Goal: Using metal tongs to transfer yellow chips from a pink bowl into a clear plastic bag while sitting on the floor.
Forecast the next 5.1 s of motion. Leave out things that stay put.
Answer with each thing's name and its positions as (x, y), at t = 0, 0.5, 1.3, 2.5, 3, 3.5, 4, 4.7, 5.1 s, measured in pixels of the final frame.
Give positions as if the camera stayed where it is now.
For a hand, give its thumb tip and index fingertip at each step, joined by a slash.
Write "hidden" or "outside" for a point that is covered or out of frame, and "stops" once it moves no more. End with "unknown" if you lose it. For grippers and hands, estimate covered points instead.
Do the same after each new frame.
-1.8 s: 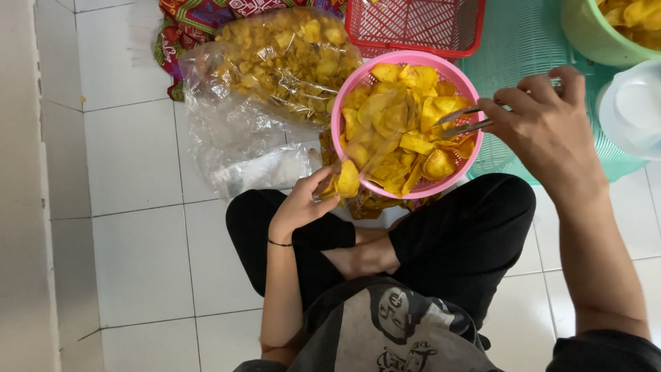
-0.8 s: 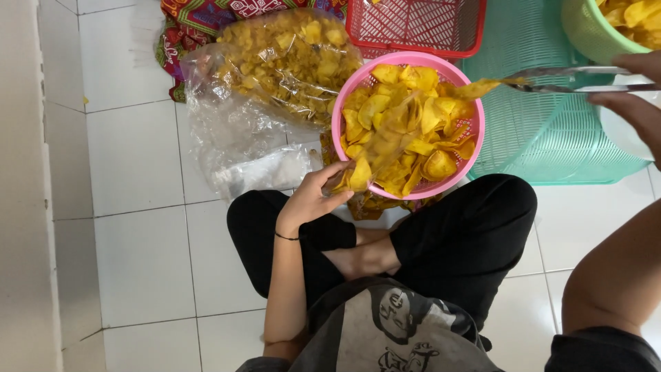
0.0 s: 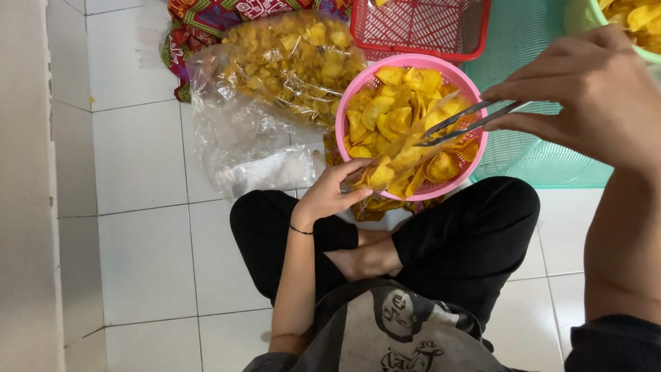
metal tongs: (475, 117) (469, 118) (485, 123) (503, 134) (523, 120) (520, 133) (538, 117) (492, 125) (499, 118)
small clear plastic bag with chips: (398, 155) (400, 153) (390, 146) (402, 157) (403, 160) (405, 160) (406, 164) (406, 168) (405, 161)
left hand: (369, 196)/(375, 162) (370, 194)/(375, 162) (358, 199)/(358, 166) (360, 201)/(366, 174) (358, 201)/(363, 173) (358, 200)/(366, 173) (358, 207)/(371, 180) (365, 201)/(377, 172) (364, 197)/(373, 168)
right hand: (498, 124)/(500, 98) (487, 130)/(482, 82) (484, 136)/(506, 111) (521, 141)/(530, 119) (545, 138)/(550, 103) (549, 142)/(551, 109) (563, 140)/(569, 95) (514, 132)/(521, 105) (527, 130)/(520, 108)

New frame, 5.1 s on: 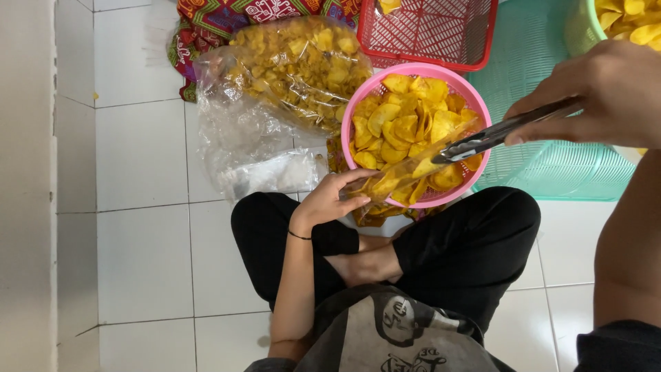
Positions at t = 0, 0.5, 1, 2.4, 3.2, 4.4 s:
metal tongs: (501, 130) (470, 129) (461, 123) (479, 104) (474, 128) (559, 107)
small clear plastic bag with chips: (408, 168) (413, 156) (408, 152) (375, 136) (395, 139) (418, 82)
left hand: (366, 202)/(376, 174) (382, 193)/(387, 166) (376, 199)/(380, 169) (368, 182)/(369, 152) (389, 188)/(388, 154) (403, 81)/(401, 71)
right hand: (528, 143)/(521, 121) (495, 131)/(501, 116) (478, 127)/(494, 112) (500, 122)/(472, 126) (416, 149)/(441, 142) (483, 131)/(507, 124)

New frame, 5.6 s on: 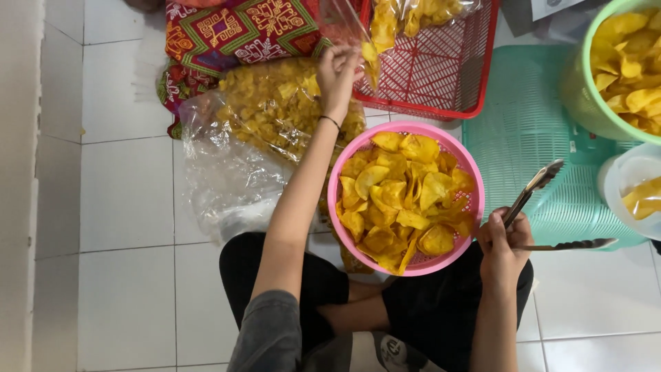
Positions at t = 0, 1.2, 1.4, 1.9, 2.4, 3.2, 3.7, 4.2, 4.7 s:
metal tongs: (537, 215) (536, 220) (534, 218) (534, 223) (518, 223) (563, 234) (536, 250) (528, 262) (526, 265)
small clear plastic bag with chips: (354, 41) (357, 77) (358, 76) (353, 74) (356, 76) (360, 97) stops
small empty clear plastic bag: hidden hidden hidden hidden hidden hidden (263, 217) (272, 217) (278, 224)
left hand: (356, 53)/(354, 50) (361, 85)/(356, 84) (355, 89)/(353, 90) (355, 84)/(352, 79) (355, 89)/(349, 89) (306, 241)/(296, 211) (290, 212)/(284, 208) (295, 223)/(298, 226) (270, 221)/(275, 221)
right hand: (495, 217)/(497, 215) (497, 217)/(498, 217) (494, 217)/(496, 216) (495, 219)/(495, 219) (484, 220)/(485, 218) (519, 227)/(527, 229) (494, 249)/(502, 248) (487, 257)/(495, 254) (485, 268)/(502, 252)

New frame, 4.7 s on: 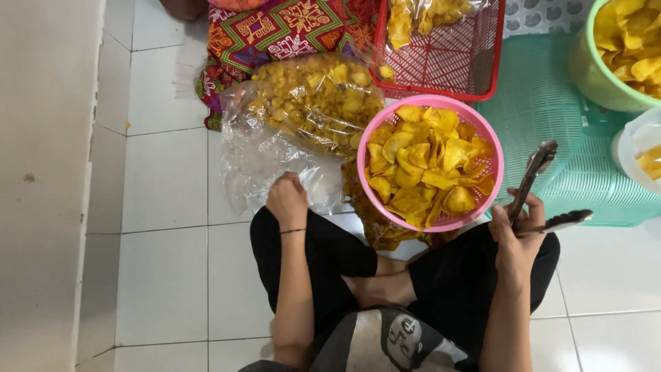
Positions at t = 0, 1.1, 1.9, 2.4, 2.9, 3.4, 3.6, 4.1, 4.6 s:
metal tongs: (536, 200) (389, 219) (300, 191) (320, 193) (408, 190) (442, 198) (494, 197) (500, 215) (513, 206)
small empty clear plastic bag: (299, 188) (263, 190) (179, 212) (249, 204) (323, 218) (347, 214) (369, 198) (411, 208) (426, 214)
left hand: (293, 185)/(297, 185) (234, 191)/(232, 192) (155, 217)/(154, 218) (223, 199)/(220, 195) (273, 203)/(277, 189) (275, 200)/(278, 187) (288, 191)/(290, 183) (413, 218)/(390, 153) (417, 215)/(419, 209)
right hand: (497, 208)/(513, 192) (364, 234)/(364, 228) (301, 204)/(311, 190) (314, 209)/(319, 227) (385, 194)/(368, 198) (398, 208)/(414, 206) (428, 198)/(451, 199) (436, 207)/(457, 212) (445, 205)/(467, 210)

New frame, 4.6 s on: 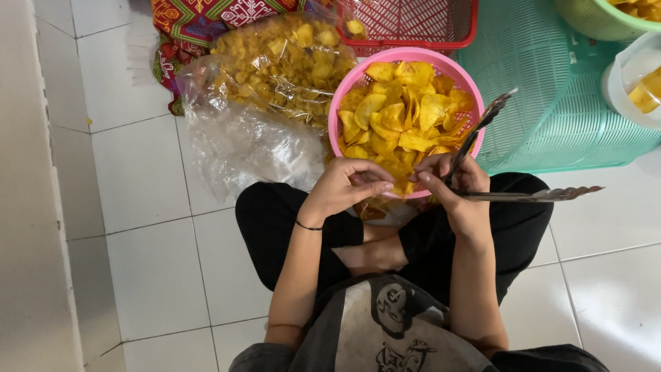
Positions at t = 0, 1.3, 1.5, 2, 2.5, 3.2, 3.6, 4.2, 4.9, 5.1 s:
metal tongs: (487, 167) (471, 161) (471, 160) (463, 165) (450, 170) (461, 186) (459, 187) (500, 175) (543, 182) (552, 180)
small empty clear plastic bag: (398, 186) (396, 188) (395, 189) (401, 194) (403, 195) (409, 194) (398, 185) (395, 177) (405, 167) (396, 163)
left hand: (388, 188)/(391, 182) (403, 192)/(397, 188) (404, 195)/(400, 181) (410, 199)/(415, 174) (410, 185)/(400, 175) (395, 180)/(397, 195) (381, 175)/(378, 172) (355, 183)/(364, 173) (352, 185)/(360, 149) (348, 184)/(356, 146)
right hand: (416, 174)/(440, 177) (407, 194)/(427, 179) (407, 198)/(426, 178) (407, 188)/(429, 175) (409, 185)/(427, 177) (413, 174)/(441, 174) (402, 201)/(432, 187) (438, 180)/(470, 171) (470, 166)/(504, 168) (487, 167)/(515, 171)

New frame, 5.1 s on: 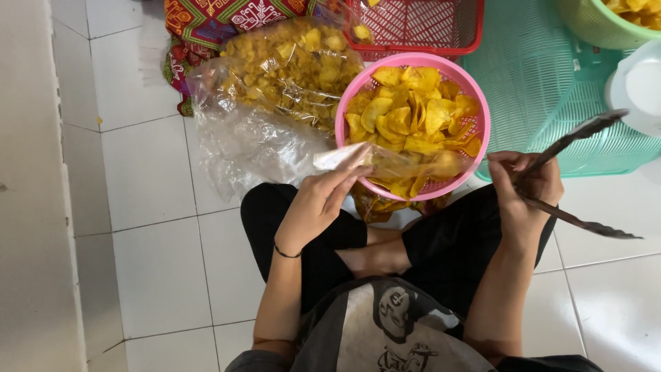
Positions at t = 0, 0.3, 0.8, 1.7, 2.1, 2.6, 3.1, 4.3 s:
metal tongs: (560, 183) (551, 168) (477, 200) (542, 125) (521, 148) (504, 158) (491, 160) (438, 191)
small empty clear plastic bag: (403, 162) (400, 156) (399, 165) (397, 146) (409, 150) (406, 161) (397, 170) (386, 168)
left hand: (354, 182)/(363, 144) (360, 196)/(377, 183) (385, 180)/(410, 157) (404, 215)/(404, 199) (345, 160)/(370, 131) (364, 148)/(364, 141) (375, 154)/(367, 147) (401, 184)/(393, 182)
right hand: (493, 169)/(522, 173) (490, 163)/(501, 167) (394, 203)/(431, 188) (448, 139)/(481, 141) (448, 158)/(471, 162) (434, 173)/(458, 170) (419, 178)/(448, 170) (396, 174)/(422, 179)

